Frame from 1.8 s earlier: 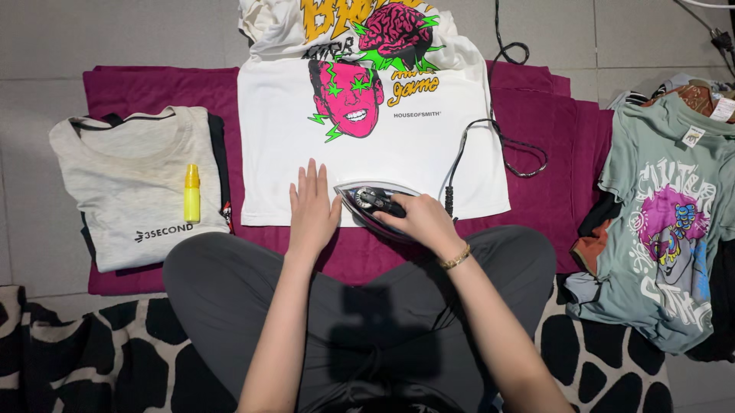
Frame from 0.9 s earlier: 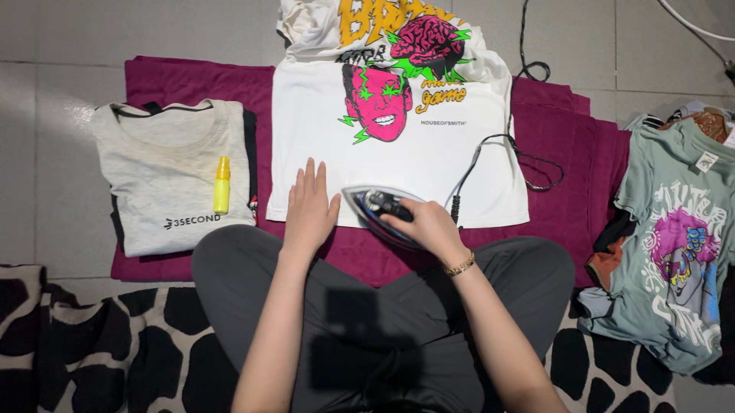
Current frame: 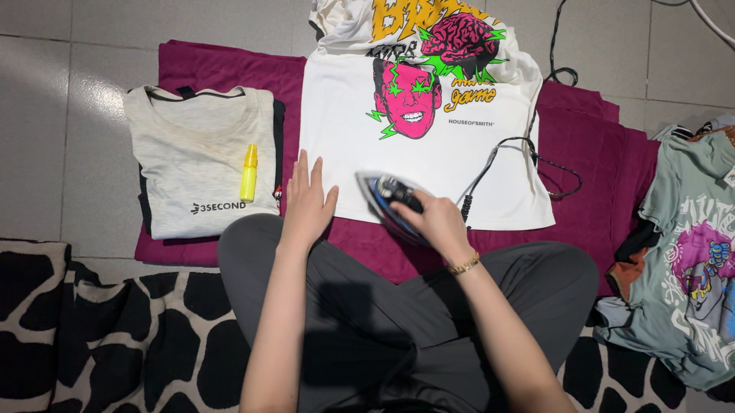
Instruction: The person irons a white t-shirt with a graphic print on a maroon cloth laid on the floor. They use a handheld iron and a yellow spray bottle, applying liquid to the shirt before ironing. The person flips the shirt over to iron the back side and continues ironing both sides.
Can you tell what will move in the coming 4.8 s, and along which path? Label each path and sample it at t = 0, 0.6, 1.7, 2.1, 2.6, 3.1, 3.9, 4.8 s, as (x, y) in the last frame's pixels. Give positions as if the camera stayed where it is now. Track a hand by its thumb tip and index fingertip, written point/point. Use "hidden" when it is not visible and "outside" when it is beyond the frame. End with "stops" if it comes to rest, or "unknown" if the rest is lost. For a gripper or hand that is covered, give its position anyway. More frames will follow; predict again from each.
corded black and silver iron: (394, 203) (381, 200) (342, 185) (334, 190) (347, 167) (337, 164) (365, 182) (405, 193)
left hand: (336, 189)/(318, 159) (312, 179)/(293, 147) (285, 170)/(266, 145) (283, 170)/(265, 145) (286, 172)/(265, 146) (294, 174)/(274, 146) (292, 172)/(274, 143) (345, 172)/(334, 145)
right hand: (394, 207)/(413, 202) (380, 208)/(395, 200) (340, 187)/(362, 185) (333, 193)/(352, 186) (342, 159)/(365, 160) (335, 163)/(357, 156) (362, 183)/(383, 180) (404, 196)/(426, 196)

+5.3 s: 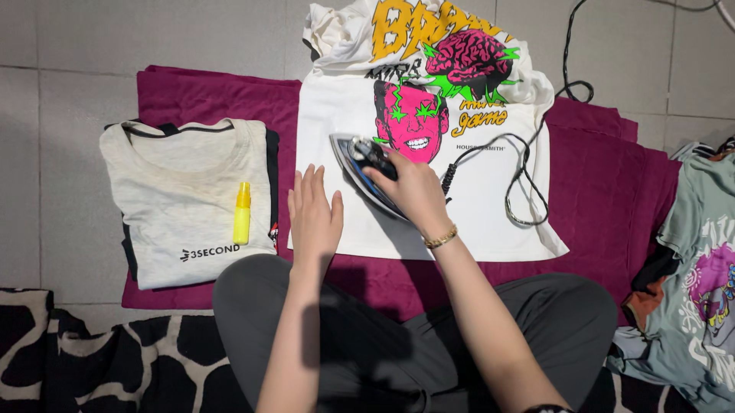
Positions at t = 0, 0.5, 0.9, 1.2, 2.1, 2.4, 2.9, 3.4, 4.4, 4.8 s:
corded black and silver iron: (369, 170) (405, 219) (469, 220) (520, 216) (673, 208) (734, 155) outside (678, 208) (661, 220) (661, 220)
white t-shirt with pink face and brain print: (425, 128) (425, 128) (425, 128) (425, 128) (425, 128) (425, 128) (425, 128) (425, 128) (406, 126) (398, 125)
left hand: (336, 194)/(318, 168) (347, 194)/(331, 167) (364, 202)/(352, 173) (399, 216)/(390, 183) (510, 229)/(514, 195) (521, 223)/(529, 188) (528, 227)/(534, 189) (527, 233)/(534, 197) (452, 223)/(448, 188) (347, 203)/(319, 174)
right hand: (368, 171)/(386, 154) (388, 223)/(406, 217) (439, 210)/(456, 212) (478, 198)/(495, 201) (616, 192)/(623, 202) (644, 160)/(644, 165) (619, 218)/(628, 213) (587, 222)/(586, 228) (486, 190)/(490, 183) (428, 197)/(434, 189)

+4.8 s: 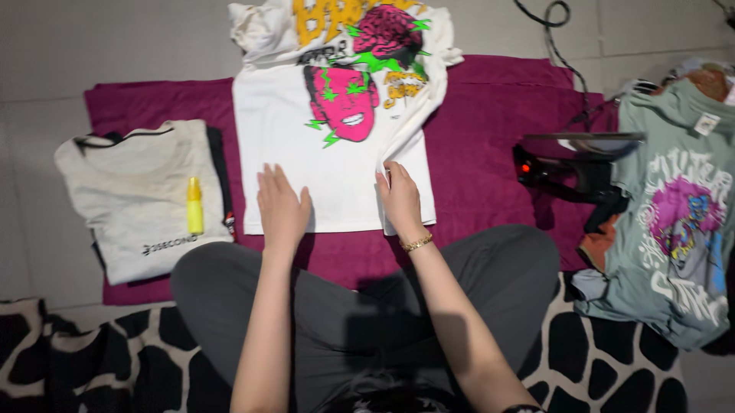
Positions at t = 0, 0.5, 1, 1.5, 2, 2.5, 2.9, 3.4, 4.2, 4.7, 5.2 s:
white t-shirt with pink face and brain print: (339, 109) (347, 110) (349, 132) (348, 161) (354, 166) (350, 152) (348, 150) (352, 145) (347, 170) (346, 171) (347, 164)
left hand: (304, 190)/(273, 166) (279, 181)/(269, 180) (235, 201)/(210, 177) (223, 248)/(218, 220) (260, 250)/(247, 234) (272, 177)/(246, 159) (245, 196)/(228, 185) (240, 189)/(237, 165) (374, 160)/(365, 138) (412, 95)/(404, 76) (395, 77)/(395, 91)
right hand: (380, 174)/(386, 166) (423, 172)/(425, 171) (486, 162)/(496, 157) (499, 200)/(497, 189) (476, 225)/(486, 214) (462, 152)/(472, 137) (455, 177)/(473, 173) (476, 161)/(477, 155) (453, 117)/(462, 110) (418, 113)/(418, 95) (408, 90)/(424, 79)

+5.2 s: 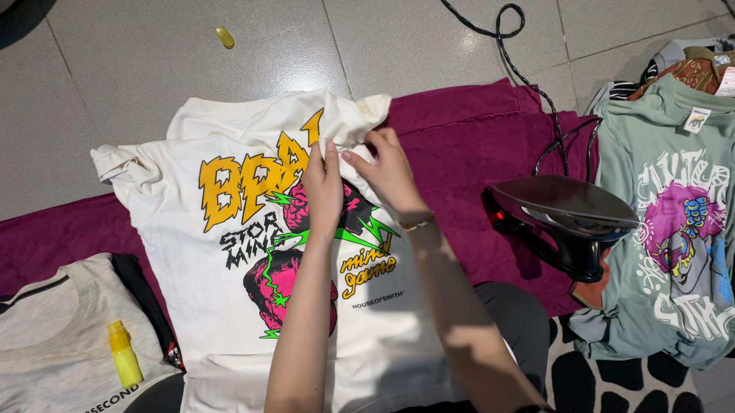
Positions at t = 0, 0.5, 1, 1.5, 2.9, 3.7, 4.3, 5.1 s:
white t-shirt with pink face and brain print: (299, 255) (295, 254) (297, 250) (306, 239) (304, 240) (308, 249) (315, 246) (299, 244)
left hand: (330, 145)/(335, 155) (330, 148)/(338, 151) (390, 183)/(370, 148) (425, 197)/(423, 180) (398, 226)/(393, 198) (182, 282)/(168, 269) (199, 285)/(180, 284) (211, 335)/(196, 312)
right hand: (348, 154)/(362, 138) (352, 147)/(365, 131) (441, 127)/(460, 95) (440, 229)/(450, 216) (429, 226)/(433, 216) (204, 251)/(207, 245) (183, 205)/(194, 205) (230, 332)/(220, 316)

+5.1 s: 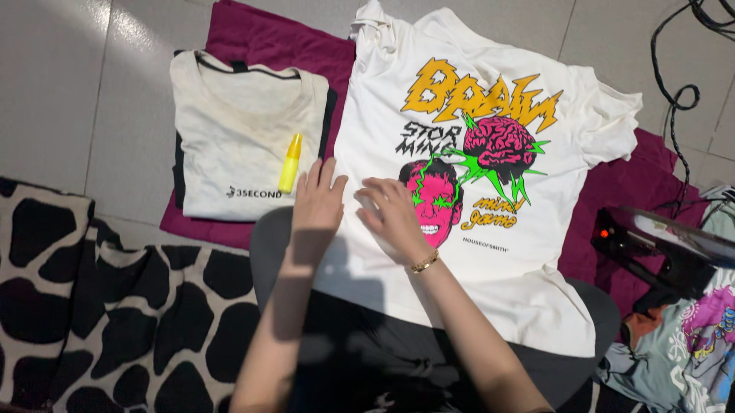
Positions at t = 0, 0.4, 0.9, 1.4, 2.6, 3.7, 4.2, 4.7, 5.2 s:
small yellow spray bottle: (291, 163) (291, 163) (300, 165) (352, 170) (485, 180) (485, 219) (415, 195) (301, 156) (296, 155)
left hand: (341, 205)/(344, 179) (333, 196)/(325, 181) (299, 181)/(281, 153) (300, 180)/(279, 151) (432, 208)/(425, 173) (487, 241)/(493, 212) (418, 220)/(420, 182) (307, 176)/(294, 142) (300, 169)/(285, 142)
right hand: (361, 212)/(359, 194) (351, 215)/(347, 198) (297, 157)/(315, 164) (355, 164)/(352, 162) (487, 175)/(470, 205) (494, 214)/(487, 204) (440, 196)/(424, 186) (363, 179)/(353, 181) (379, 180)/(369, 183)

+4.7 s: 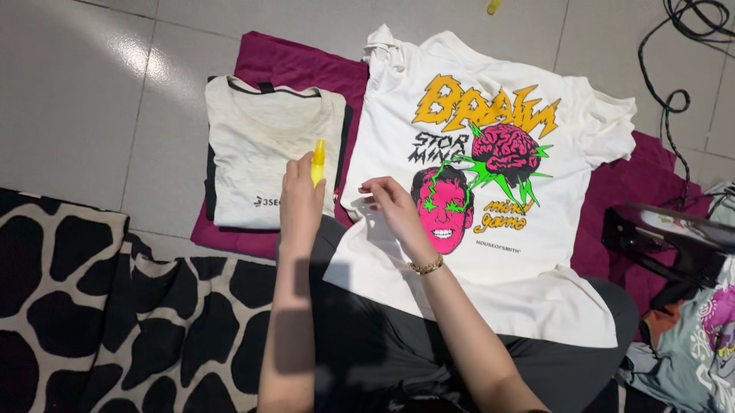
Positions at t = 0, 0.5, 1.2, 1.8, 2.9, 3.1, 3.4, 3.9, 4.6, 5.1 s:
corded black and silver iron: (672, 241) (672, 241) (672, 241) (672, 241) (655, 197) (619, 190) (517, 194) (462, 196) (430, 194) (407, 189)
left hand: (323, 183)/(311, 152) (317, 176)/(304, 153) (509, 240)/(510, 217) (623, 265)/(631, 244) (591, 242)/(599, 221) (558, 231)/(564, 208) (484, 214)/(484, 194) (395, 206)/(392, 187) (333, 201)/(323, 186) (335, 197)/(329, 182)
right hand: (374, 185)/(365, 188) (389, 186)/(379, 189) (541, 220)/(528, 216) (634, 255)/(637, 257) (644, 231)/(654, 222) (619, 217)/(627, 208) (525, 204)/(535, 194) (467, 188)/(475, 188) (428, 191)/(444, 184) (403, 181)/(422, 182)

